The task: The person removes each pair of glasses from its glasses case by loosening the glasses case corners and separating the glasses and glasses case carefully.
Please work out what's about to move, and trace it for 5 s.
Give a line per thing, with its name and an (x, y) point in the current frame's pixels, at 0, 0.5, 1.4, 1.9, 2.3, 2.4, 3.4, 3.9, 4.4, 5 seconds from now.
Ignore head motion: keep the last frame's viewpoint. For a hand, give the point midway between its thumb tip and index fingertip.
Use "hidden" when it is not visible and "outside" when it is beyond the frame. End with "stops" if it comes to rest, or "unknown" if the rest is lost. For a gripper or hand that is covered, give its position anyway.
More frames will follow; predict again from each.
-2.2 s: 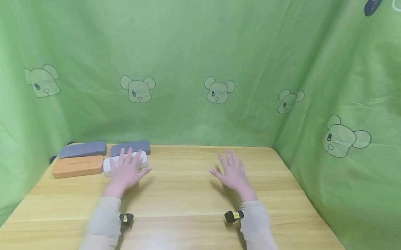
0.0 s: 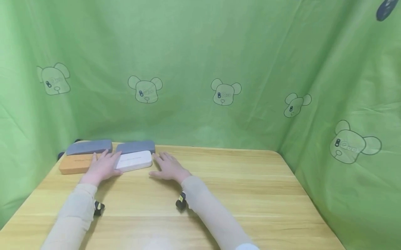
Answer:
white glasses case: (132, 162) (132, 162) (130, 162) (132, 161) (135, 160) (136, 160) (154, 159) (166, 159) (179, 161) (191, 163)
left hand: (133, 160) (133, 161) (134, 161) (136, 160) (139, 160) (140, 159) (157, 158) (168, 158) (180, 159) (191, 162)
right hand: (162, 162) (159, 160) (153, 159) (157, 159) (159, 158) (160, 158) (177, 157) (187, 158) (199, 160) (211, 163)

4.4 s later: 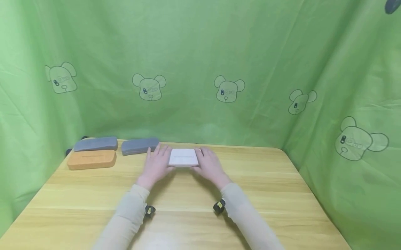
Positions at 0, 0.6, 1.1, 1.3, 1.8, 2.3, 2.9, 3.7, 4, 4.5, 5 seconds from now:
white glasses case: (182, 158) (194, 160) (204, 164) (209, 166) (221, 170) (234, 175) (244, 179) (254, 184) stops
left hand: (184, 156) (195, 159) (205, 163) (209, 164) (220, 167) (232, 173) (241, 177) (251, 182) stops
right hand: (203, 157) (214, 160) (224, 164) (228, 166) (240, 170) (252, 175) (261, 179) (270, 183) stops

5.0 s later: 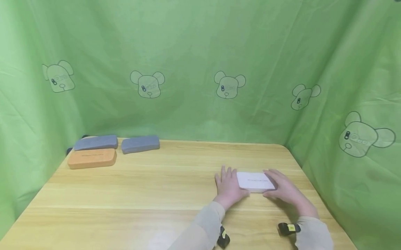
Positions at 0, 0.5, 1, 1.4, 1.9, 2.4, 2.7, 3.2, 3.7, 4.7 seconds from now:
right hand: (272, 181) (270, 181) (270, 180) (270, 180) (272, 178) (273, 174) (273, 173) (273, 173) (275, 166) (280, 158)

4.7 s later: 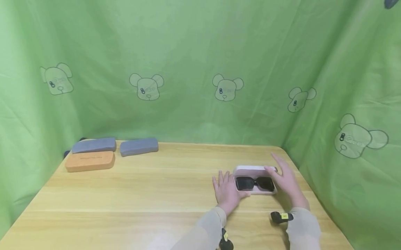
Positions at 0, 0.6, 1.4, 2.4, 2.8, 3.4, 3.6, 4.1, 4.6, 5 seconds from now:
black sunglasses: (255, 183) (255, 183) (255, 183) (255, 183) (255, 183) (258, 182) (258, 182) (262, 185) (265, 193) (266, 199)
right hand: (278, 159) (275, 163) (266, 179) (265, 181) (266, 181) (269, 181) (269, 180) (274, 184) (277, 193) (277, 199)

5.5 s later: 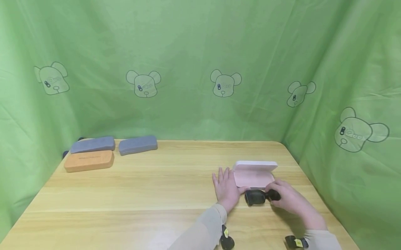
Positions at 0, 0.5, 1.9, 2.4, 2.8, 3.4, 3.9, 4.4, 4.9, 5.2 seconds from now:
right hand: (277, 197) (277, 197) (271, 169) (268, 160) (265, 156) (264, 158) (265, 163) (265, 168) stops

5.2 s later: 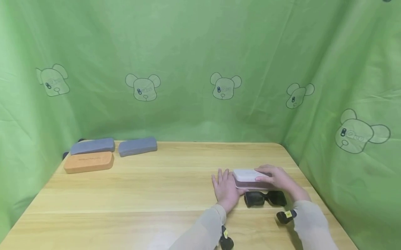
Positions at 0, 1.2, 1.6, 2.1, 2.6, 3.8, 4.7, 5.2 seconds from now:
left hand: (249, 180) (249, 180) (249, 179) (248, 179) (245, 181) (214, 173) (175, 160) (157, 152)
right hand: (264, 174) (264, 177) (263, 177) (263, 177) (263, 175) (249, 165) (210, 161) (191, 158)

